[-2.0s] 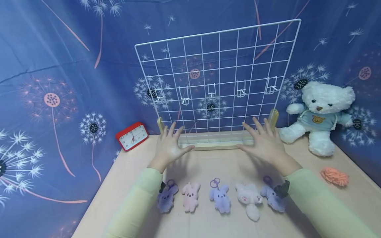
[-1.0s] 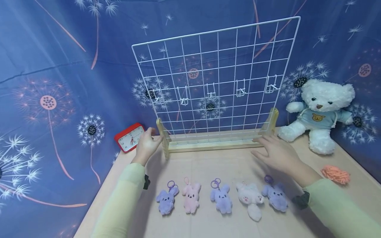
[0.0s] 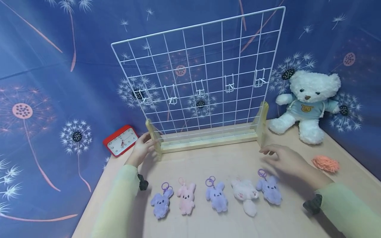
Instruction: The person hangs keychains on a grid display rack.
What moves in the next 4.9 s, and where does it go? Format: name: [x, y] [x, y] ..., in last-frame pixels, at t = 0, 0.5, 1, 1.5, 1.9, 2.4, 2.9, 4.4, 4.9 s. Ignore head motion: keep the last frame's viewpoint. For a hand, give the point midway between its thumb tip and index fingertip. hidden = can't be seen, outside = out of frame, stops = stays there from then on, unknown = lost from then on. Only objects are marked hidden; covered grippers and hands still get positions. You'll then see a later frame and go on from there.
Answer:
purple bunny keychain: [270, 190] [270, 190] [270, 189] [270, 187] [265, 176] [259, 159] [258, 145] [260, 111] [260, 104]
right hand: [266, 156] [264, 171] [266, 173] [268, 168] [267, 158] [268, 145] [266, 131] [276, 86] [277, 78]

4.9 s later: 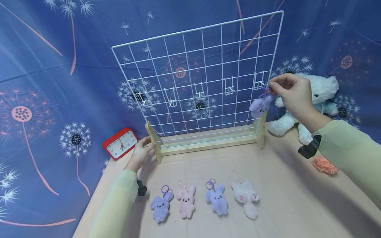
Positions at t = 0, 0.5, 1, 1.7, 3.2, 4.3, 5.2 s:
right hand: [275, 81] [272, 81] [268, 80] [278, 80] [244, 182] [243, 182] [240, 174]

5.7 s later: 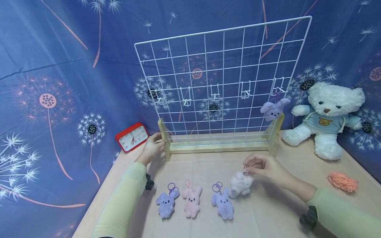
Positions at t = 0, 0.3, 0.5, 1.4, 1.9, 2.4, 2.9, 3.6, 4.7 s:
white cat keychain: [241, 184] [241, 167] [242, 155] [243, 116] [242, 112] [241, 109] [243, 110] stops
right hand: [251, 169] [253, 154] [255, 141] [258, 99] [256, 94] [254, 92] [256, 91] [251, 120] [218, 186]

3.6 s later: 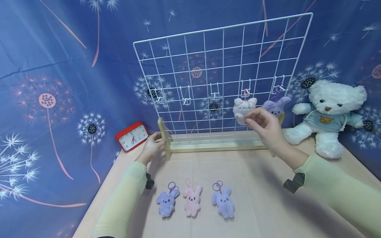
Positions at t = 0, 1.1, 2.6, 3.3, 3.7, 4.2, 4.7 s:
purple bunny keychain: [223, 202] [223, 202] [221, 197] [222, 165] [217, 157] [217, 141] [213, 125]
right hand: [251, 119] [219, 185] [224, 177] [227, 154] [223, 142] [223, 124] [221, 105]

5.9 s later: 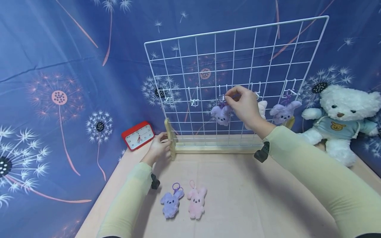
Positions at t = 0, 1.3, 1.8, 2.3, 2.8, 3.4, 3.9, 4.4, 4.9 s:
right hand: [230, 95] [206, 142] [196, 169] [193, 181] [192, 184] [194, 186] [195, 186] [195, 183] [194, 174]

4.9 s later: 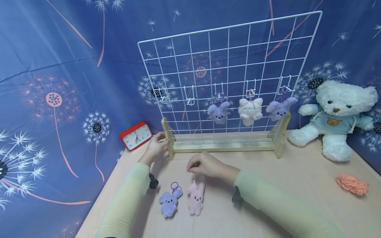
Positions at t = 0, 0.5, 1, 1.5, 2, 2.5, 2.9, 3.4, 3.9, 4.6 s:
pink bunny keychain: [196, 198] [193, 181] [189, 162] [188, 139] [188, 126] [189, 126] [193, 123] stops
right hand: [192, 173] [188, 163] [186, 147] [186, 122] [187, 104] [189, 101] [191, 100] [192, 99] [194, 99] [178, 144]

